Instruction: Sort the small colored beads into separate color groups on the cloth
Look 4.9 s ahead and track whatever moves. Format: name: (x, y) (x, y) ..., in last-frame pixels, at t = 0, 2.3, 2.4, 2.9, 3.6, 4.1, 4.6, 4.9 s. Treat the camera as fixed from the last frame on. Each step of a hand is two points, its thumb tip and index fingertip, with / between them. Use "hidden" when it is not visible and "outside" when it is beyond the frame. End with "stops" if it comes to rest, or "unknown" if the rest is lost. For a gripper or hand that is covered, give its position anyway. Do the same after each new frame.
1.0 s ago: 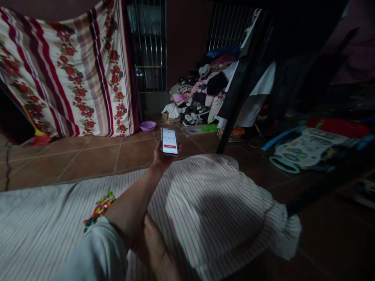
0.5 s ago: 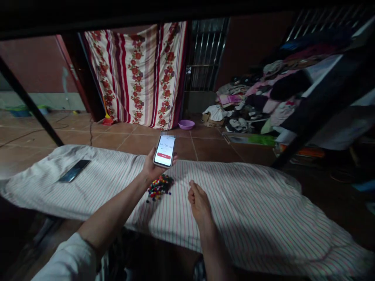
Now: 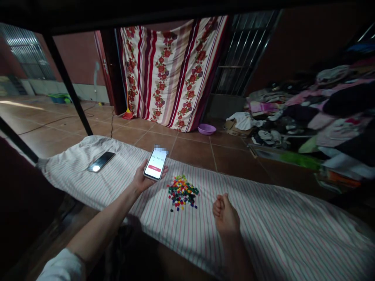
smartphone with lit screen: (156, 162) (131, 165) stops
left hand: (148, 159)/(161, 162) (118, 171)/(123, 168) (123, 170)/(128, 166) (181, 184)/(185, 180) (173, 213)/(170, 192) (175, 196)/(176, 188) (171, 188)/(173, 185) (171, 184)/(173, 182)

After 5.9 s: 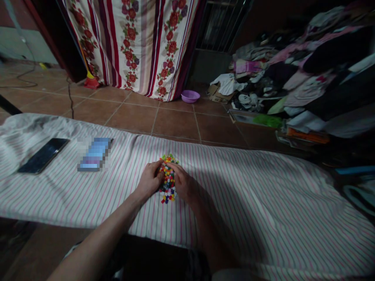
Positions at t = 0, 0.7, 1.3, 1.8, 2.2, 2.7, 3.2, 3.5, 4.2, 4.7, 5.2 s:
pile of small multicolored beads: (168, 178) (171, 180) (172, 174) (170, 170) (168, 169) (167, 171) (170, 173) (165, 173) stops
left hand: (161, 173)/(164, 161) (170, 205)/(170, 178) (173, 194)/(176, 177) (162, 181)/(165, 168) (165, 186)/(161, 168) (162, 178)/(161, 162) (161, 180)/(165, 163) (161, 196)/(161, 174) (169, 172)/(172, 162) (166, 170)/(167, 161) (159, 184)/(163, 170)
right hand: (177, 176)/(165, 163) (185, 179)/(183, 172) (180, 188)/(175, 178) (178, 173)/(170, 169) (182, 166)/(176, 158) (177, 171)/(169, 163) (180, 173)/(174, 169) (179, 181)/(176, 174) (175, 175)/(170, 174) (182, 171)/(178, 169) (182, 169)/(182, 166)

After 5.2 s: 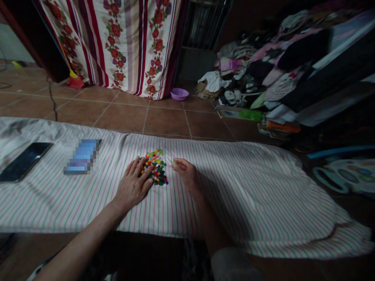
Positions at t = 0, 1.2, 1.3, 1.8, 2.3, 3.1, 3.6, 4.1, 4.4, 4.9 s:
pile of small multicolored beads: (155, 167) (152, 167) (152, 167) (152, 167) (147, 169) (151, 167) (149, 169) stops
small lime green bead: (174, 164) (190, 158) (191, 157) (181, 150) (181, 153) (183, 149) (183, 149) (184, 149) hidden hidden
left hand: (150, 180)/(153, 166) (155, 188)/(157, 173) (154, 187)/(156, 172) (157, 191)/(158, 173) (172, 177)/(173, 168) (148, 173)/(149, 161) unknown
right hand: (172, 164)/(172, 161) (189, 158)/(190, 157) (190, 157)/(190, 156) (180, 154)/(179, 151) (180, 155)/(180, 153) (183, 150)/(181, 149) (183, 151)/(181, 149) (184, 151)/(183, 149) (174, 149)/(170, 147) (162, 150)/(158, 149)

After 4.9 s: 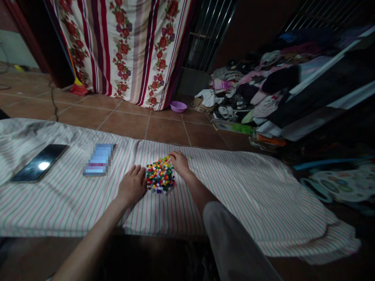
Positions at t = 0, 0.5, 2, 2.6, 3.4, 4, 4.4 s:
small orange bead: hidden (175, 156) (205, 159) stops
right hand: (172, 156)/(168, 156) (175, 155)/(173, 155) (205, 159)/(203, 159) (207, 160)/(204, 159) (174, 160)/(170, 159) stops

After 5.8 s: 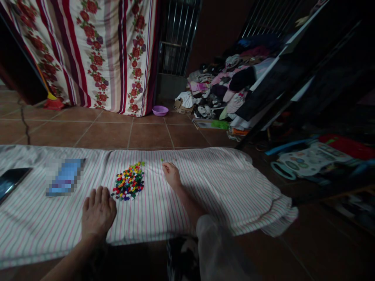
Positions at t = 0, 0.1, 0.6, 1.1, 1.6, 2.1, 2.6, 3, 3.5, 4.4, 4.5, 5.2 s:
small white bead: (163, 165) (169, 164) (185, 159) (189, 158) stops
right hand: (165, 168)/(161, 166) (169, 166)/(166, 165) (185, 160)/(181, 159) (190, 160)/(187, 158) (192, 161)/(188, 158) (193, 162)/(188, 158) (192, 160)/(190, 157) (190, 160)/(188, 157) (191, 159)/(190, 156) (182, 252)/(170, 240) (189, 267)/(179, 246) (121, 185)/(117, 185)

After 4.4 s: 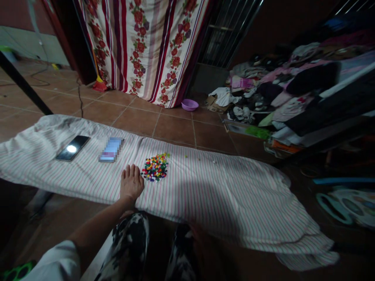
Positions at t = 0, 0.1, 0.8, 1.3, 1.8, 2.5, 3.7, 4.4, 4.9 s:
small pale pink bead: hidden hidden hidden hidden hidden (166, 157) (229, 165) stops
right hand: (192, 238)/(184, 225) (196, 252)/(190, 232) (150, 168)/(147, 167) (147, 161)/(146, 163) (146, 161)/(144, 163) (167, 161)/(165, 159) (230, 168)/(228, 165) (232, 169)/(229, 165) (227, 177)/(221, 172)

